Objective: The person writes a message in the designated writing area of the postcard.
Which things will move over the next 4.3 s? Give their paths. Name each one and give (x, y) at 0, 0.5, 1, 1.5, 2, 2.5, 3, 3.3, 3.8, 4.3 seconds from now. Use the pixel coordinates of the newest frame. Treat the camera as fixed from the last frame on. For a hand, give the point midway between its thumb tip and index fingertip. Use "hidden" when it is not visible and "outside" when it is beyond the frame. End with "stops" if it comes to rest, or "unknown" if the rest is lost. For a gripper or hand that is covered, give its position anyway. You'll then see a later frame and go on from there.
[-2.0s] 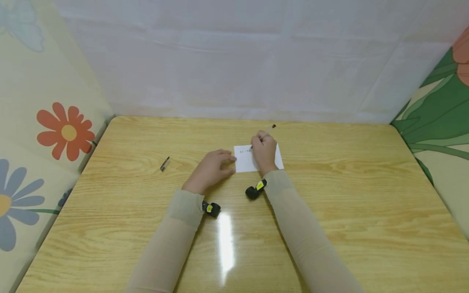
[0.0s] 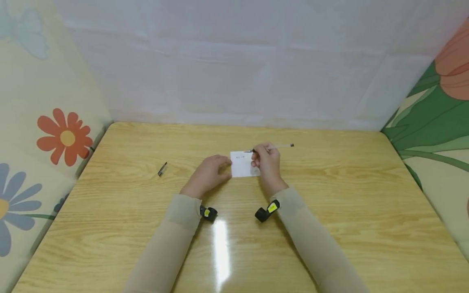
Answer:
clear pen with black grip: (269, 148) (271, 155) (271, 161) (267, 165) stops
pen cap with black clip: (163, 169) (163, 169) (163, 168) (163, 168) (163, 167) (166, 166) (180, 163) (191, 163) (205, 164) (217, 164)
left hand: (217, 168) (199, 155) (176, 151) (159, 157) (153, 165) (155, 167) (168, 165) (178, 165) (192, 165) (203, 166)
right hand: (240, 148) (241, 155) (241, 160) (240, 165) stops

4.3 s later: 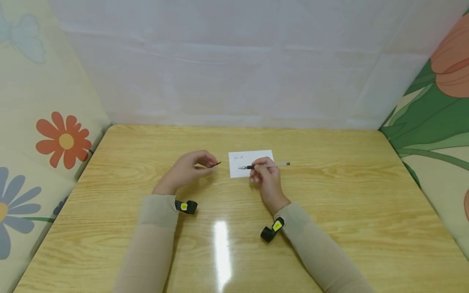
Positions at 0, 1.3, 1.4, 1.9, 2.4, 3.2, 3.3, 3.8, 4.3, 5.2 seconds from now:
clear pen with black grip: (265, 166) (261, 167) (260, 167) (258, 167) (259, 167) (258, 167) (259, 167) (256, 166) stops
pen cap with black clip: (215, 165) (232, 171) (232, 171) (233, 170) (235, 166) (234, 167) (235, 168) (232, 165) stops
left hand: (201, 167) (218, 172) (220, 172) (222, 169) (221, 168) (221, 169) (222, 169) (218, 166) stops

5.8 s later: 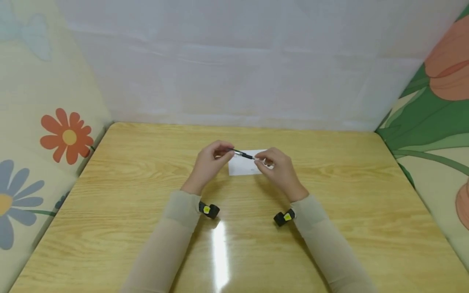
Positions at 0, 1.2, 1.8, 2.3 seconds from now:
clear pen with black grip: (256, 160) (286, 155) (297, 159) (300, 160)
pen cap with black clip: (237, 152) (270, 144) (284, 147) (286, 149)
left hand: (219, 150) (219, 170) (211, 178) (200, 173)
right hand: (240, 159) (271, 155) (282, 158) (285, 159)

